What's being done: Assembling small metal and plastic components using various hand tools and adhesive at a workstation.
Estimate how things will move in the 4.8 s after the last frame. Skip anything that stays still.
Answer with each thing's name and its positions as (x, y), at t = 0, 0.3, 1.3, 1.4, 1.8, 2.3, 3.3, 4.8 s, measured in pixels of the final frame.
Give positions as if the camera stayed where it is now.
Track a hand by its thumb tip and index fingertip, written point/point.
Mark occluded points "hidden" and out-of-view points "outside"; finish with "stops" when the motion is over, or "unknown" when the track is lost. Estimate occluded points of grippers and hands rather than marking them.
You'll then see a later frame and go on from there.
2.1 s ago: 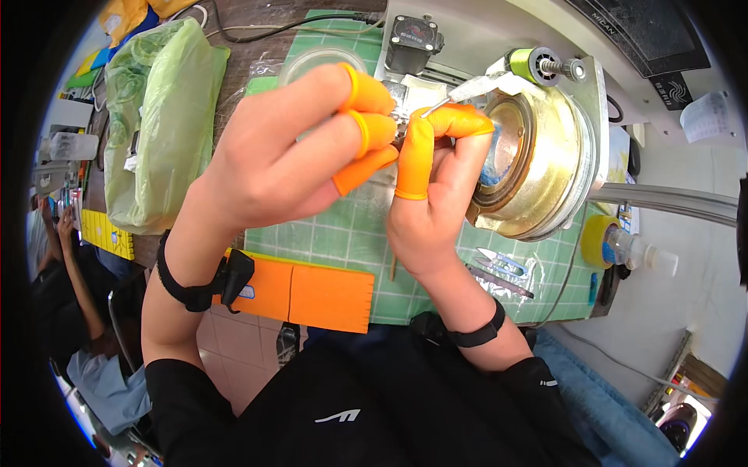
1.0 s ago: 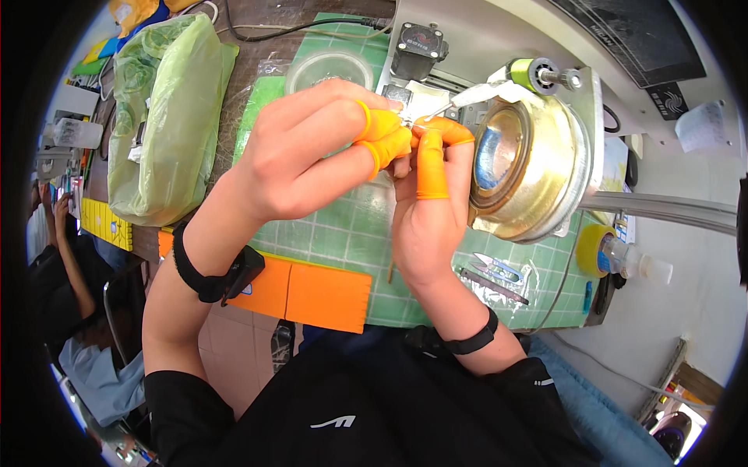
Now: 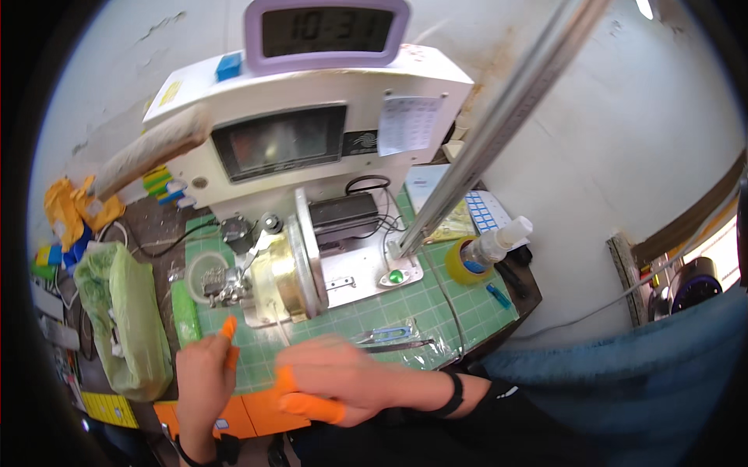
left hand: (234, 352)/(228, 344) (295, 379)/(295, 360) (316, 372)/(309, 361) (317, 376)/(305, 360) (307, 388)/(306, 376) (197, 375)/(187, 344) (208, 331)/(203, 319) (196, 316)/(197, 299)
right hand: (286, 396)/(296, 390) (490, 197)/(511, 187) (509, 149)/(522, 148) (487, 234)/(499, 224) (372, 416)/(370, 396) (383, 292)/(384, 283) (365, 264)/(365, 249) (453, 238)/(451, 227)

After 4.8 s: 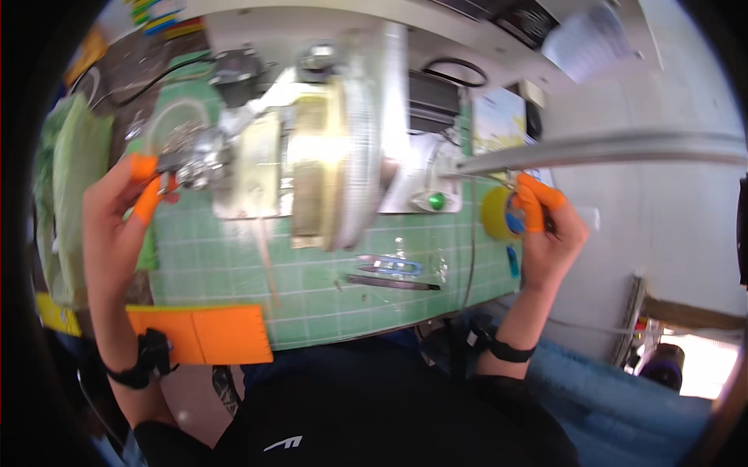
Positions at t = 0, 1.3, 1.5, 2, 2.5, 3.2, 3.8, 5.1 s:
long wooden cotton swab: (265, 255) (265, 255) (265, 255) (265, 255) (265, 255) (265, 255) (265, 255) (322, 231)
right hand: (522, 192)/(527, 180) (275, 421)/(276, 388) (269, 393)/(284, 368) (235, 238)/(247, 182) (252, 172)/(256, 152) (256, 136)/(258, 114) (262, 121)/(265, 103) (329, 281)/(313, 249)

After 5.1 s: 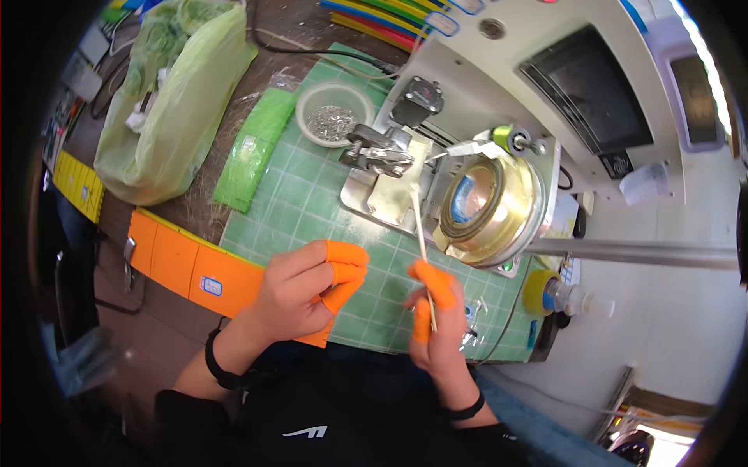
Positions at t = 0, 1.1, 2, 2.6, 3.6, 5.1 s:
long wooden cotton swab: (423, 251) hidden (377, 251) stops
left hand: (357, 279)/(355, 271) (377, 292)/(371, 292) (371, 120)/(364, 117) (362, 120)/(362, 113) (359, 120)/(362, 112) (359, 125)/(360, 117)
right hand: (409, 294)/(413, 263) (526, 281)/(529, 256) (520, 280)/(510, 273) (521, 278)/(512, 269) (526, 280)/(517, 271) (523, 278)/(515, 275)

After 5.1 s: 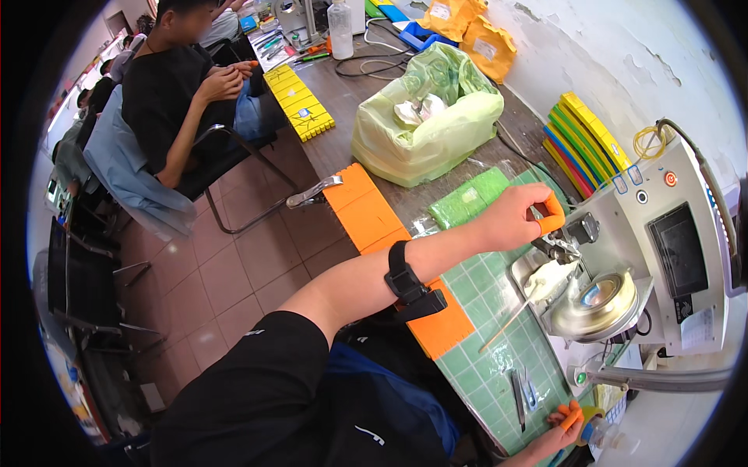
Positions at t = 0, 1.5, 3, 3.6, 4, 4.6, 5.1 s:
blue thread snips: (529, 390) (529, 390) (521, 399) (550, 400) (552, 423) (538, 335) (566, 306)
left hand: (554, 225)/(556, 220) (539, 220)/(550, 213) (542, 220)/(551, 214) (540, 217)/(549, 212) (555, 236)/(569, 233) (575, 255)/(573, 252) (576, 255)/(575, 251)
right hand: (576, 409)/(570, 406) (547, 406)/(551, 401) (516, 405)/(527, 399) (540, 400)/(548, 394) (549, 429)/(549, 422) (530, 342)/(497, 354) (578, 298)/(566, 292)

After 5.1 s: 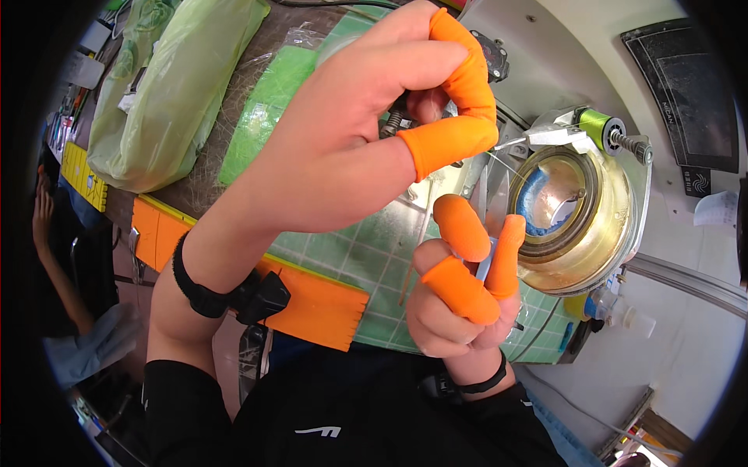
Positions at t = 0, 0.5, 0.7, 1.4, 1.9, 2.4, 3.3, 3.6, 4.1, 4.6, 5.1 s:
blue thread snips: (485, 251) (476, 224) (474, 224) (487, 330) (499, 324) (518, 297) (504, 298) stops
thin metal pin: hidden hidden hidden hidden hidden hidden hidden hidden (474, 144) (474, 147) (446, 206)
left hand: (471, 144)/(465, 135) (472, 138)/(470, 130) (466, 140)/(465, 133) (210, 44)/(221, 31) (262, 79)/(281, 71) unknown
right hand: (510, 209)/(473, 240) (505, 192)/(463, 199) (502, 193)/(462, 196) (506, 317)/(454, 329) (519, 323)/(473, 323) (504, 295)/(513, 280) (466, 157)/(469, 138) (469, 155)/(468, 142) (463, 161)/(473, 141) (460, 160)/(470, 139) (466, 228)/(431, 212)

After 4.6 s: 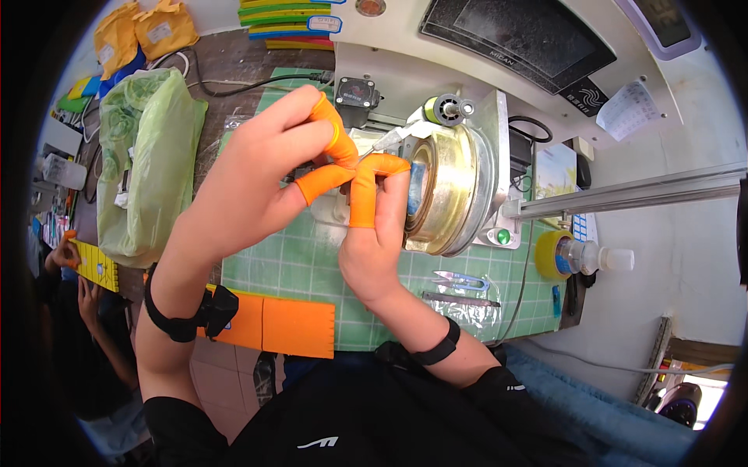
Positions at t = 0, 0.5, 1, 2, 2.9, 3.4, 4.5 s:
black tweezers: (460, 300) (460, 300) (460, 300) (460, 300) (460, 300) (460, 300) (499, 336)
small white glue bottle: (616, 259) (616, 259) (616, 259) (494, 185) (515, 245) (650, 269) (567, 283)
thin metal pin: (355, 169) (346, 218) (375, 213) (371, 214) (382, 211) hidden (371, 211)
left hand: (340, 182)/(335, 160) (339, 225)/(336, 213) (350, 212)/(347, 205) (352, 223)/(343, 203) (359, 218)/(353, 201) (281, 192)/(274, 183) (345, 217)/(337, 204)
right hand: (354, 181)/(357, 163) (371, 229)/(345, 226) (638, 275)/(646, 264) (548, 198)/(558, 118) (562, 264)/(519, 186) (653, 265)/(654, 254) (487, 351)/(497, 323)

